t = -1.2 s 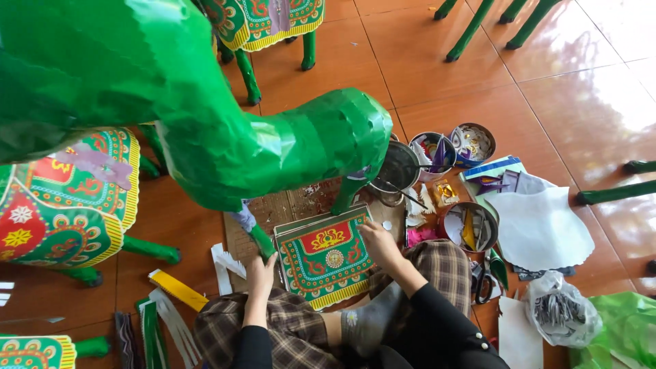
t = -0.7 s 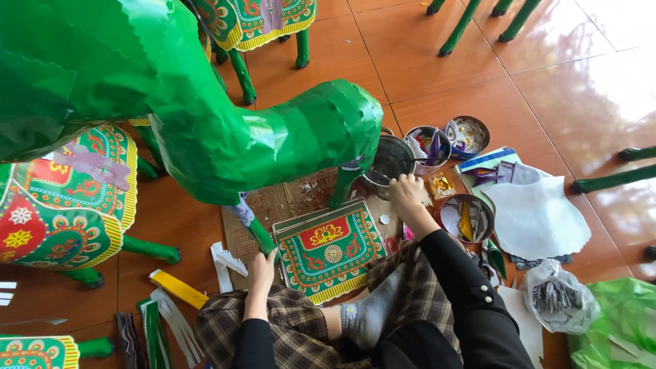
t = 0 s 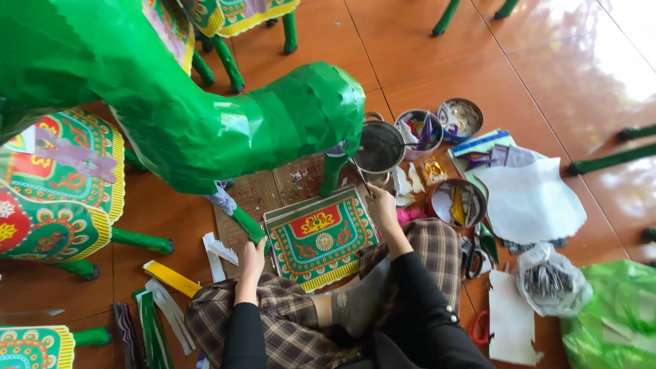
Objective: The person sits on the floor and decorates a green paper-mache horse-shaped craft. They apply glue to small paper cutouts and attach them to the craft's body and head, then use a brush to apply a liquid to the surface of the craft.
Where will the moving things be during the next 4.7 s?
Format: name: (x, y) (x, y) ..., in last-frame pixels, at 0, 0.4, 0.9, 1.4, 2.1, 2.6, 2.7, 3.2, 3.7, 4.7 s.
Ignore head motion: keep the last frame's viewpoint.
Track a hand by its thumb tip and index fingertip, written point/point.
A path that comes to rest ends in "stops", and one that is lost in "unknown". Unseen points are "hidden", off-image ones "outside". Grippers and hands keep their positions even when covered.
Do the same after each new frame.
wooden-handled glue brush: (362, 176) (361, 173) (327, 114) (150, 124) (159, 127) (236, 197) (250, 205) (277, 186) (363, 157) (309, 157)
left hand: (270, 238)/(261, 248) (269, 237)/(256, 240) (269, 235)/(248, 220) (262, 233)/(254, 227) (259, 235)/(254, 238) (263, 233)/(255, 240) (261, 231)/(253, 233) (267, 235)/(261, 251) (265, 235)/(259, 250) (266, 233)/(258, 241)
right hand: (366, 196)/(366, 182) (369, 184)/(364, 185) (346, 162)/(344, 151) (230, 171)/(215, 156) (235, 164)/(220, 153) (270, 221)/(267, 207) (281, 228)/(275, 221) (297, 213)/(290, 204) (368, 173)/(362, 167) (328, 190)/(322, 180)

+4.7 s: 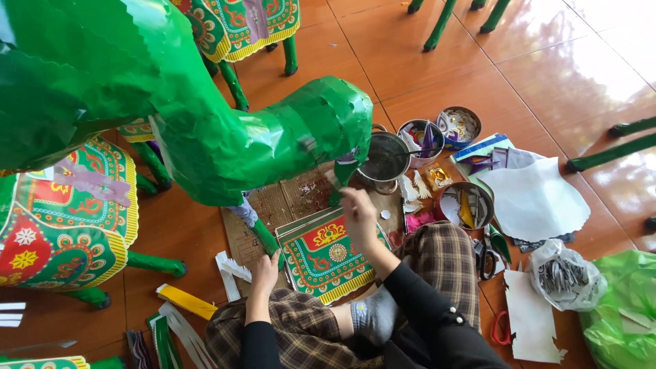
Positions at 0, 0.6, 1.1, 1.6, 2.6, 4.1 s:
wooden-handled glue brush: (325, 168) (379, 152) (389, 172) (377, 169) (323, 178) (384, 171)
left hand: (282, 248)/(273, 257) (282, 250)/(275, 264) (282, 250)/(275, 268) (283, 251)/(277, 268) (284, 252)/(278, 271) (319, 283)/(304, 256)
right hand: (344, 200)/(339, 191) (388, 171)/(385, 168) (402, 183)/(400, 179) (386, 182)/(378, 181) (340, 203)/(333, 200) (387, 184)/(382, 184)

